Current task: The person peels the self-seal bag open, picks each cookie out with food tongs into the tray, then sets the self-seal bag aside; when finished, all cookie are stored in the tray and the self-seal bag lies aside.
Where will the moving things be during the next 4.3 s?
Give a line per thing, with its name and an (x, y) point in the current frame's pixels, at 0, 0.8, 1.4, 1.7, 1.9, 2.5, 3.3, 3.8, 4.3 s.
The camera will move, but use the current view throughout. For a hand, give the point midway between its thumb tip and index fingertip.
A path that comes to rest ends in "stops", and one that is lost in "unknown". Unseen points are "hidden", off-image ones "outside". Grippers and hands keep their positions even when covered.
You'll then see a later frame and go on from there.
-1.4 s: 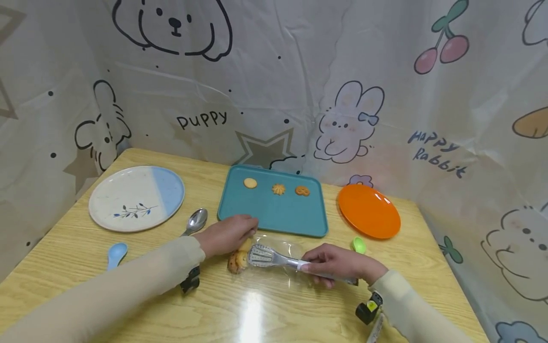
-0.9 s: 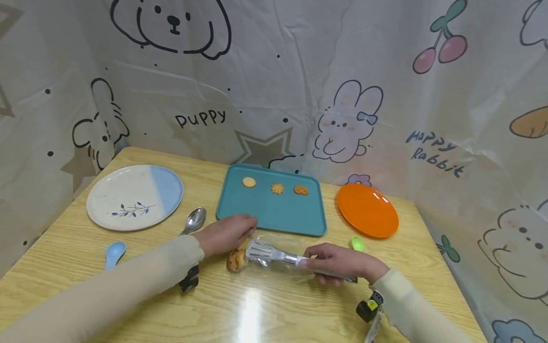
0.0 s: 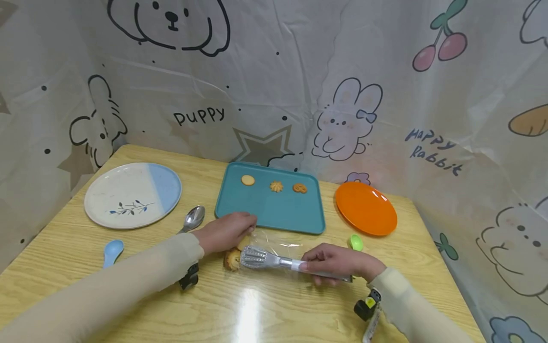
metal food tongs: (290, 264) (304, 268) (296, 265) (294, 267) (294, 267) (308, 267) (374, 254) (293, 216) (306, 211)
speckled flower-shaped cookie: (235, 257) (235, 257) (235, 257) (235, 257) (238, 258) (253, 253) (322, 225) (251, 204) (243, 204)
right hand: (302, 269) (315, 275) (306, 271) (305, 272) (304, 272) (318, 273) (375, 264) (301, 224) (314, 223)

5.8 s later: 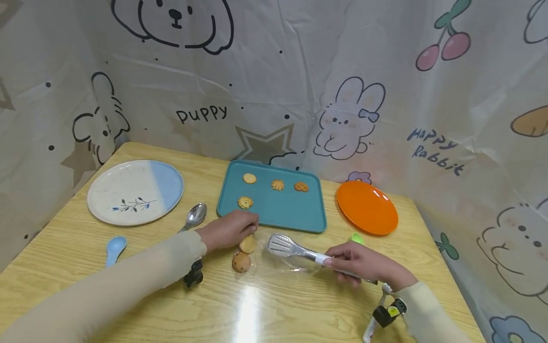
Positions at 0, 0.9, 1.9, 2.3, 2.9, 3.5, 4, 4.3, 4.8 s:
metal food tongs: (316, 257) (302, 257) (297, 257) (293, 258) (354, 272) (320, 222) (308, 215) (316, 217) (368, 267)
golden scalloped cookie: (247, 244) (247, 244) (247, 244) (242, 248) (302, 247) (283, 202) (276, 202) stops
right hand: (325, 264) (311, 263) (308, 264) (305, 265) (362, 278) (329, 234) (322, 223) (329, 228) (375, 275)

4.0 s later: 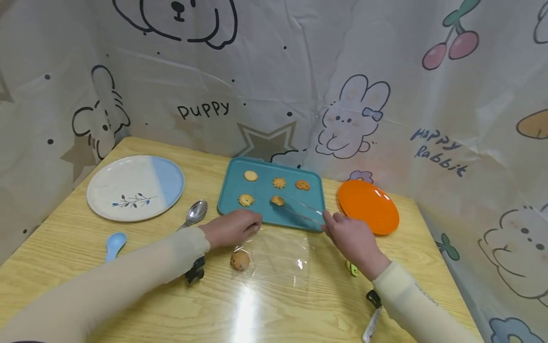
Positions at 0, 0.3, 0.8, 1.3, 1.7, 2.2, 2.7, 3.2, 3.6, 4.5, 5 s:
metal food tongs: (310, 214) (317, 216) (370, 267) (332, 268) (302, 264) (298, 262) (291, 258) (289, 260) (289, 261) (290, 264) (294, 261)
right hand: (324, 223) (330, 227) (377, 276) (343, 275) (316, 272) (311, 269) (303, 265) (302, 267) stops

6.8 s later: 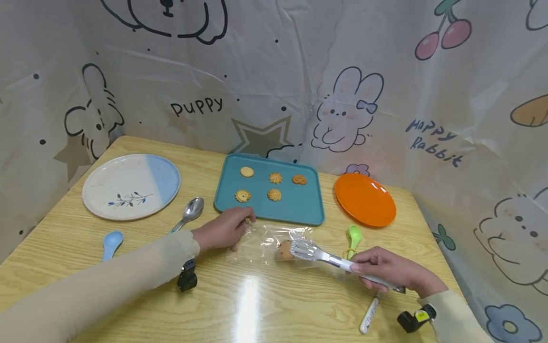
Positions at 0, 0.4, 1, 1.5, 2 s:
metal food tongs: (341, 263) (360, 232) (337, 222) (388, 220) hidden
brown chocolate chip cookie: (286, 250) (314, 206) (297, 203) stops
right hand: (350, 268) (362, 241) (341, 230) (386, 230) unknown

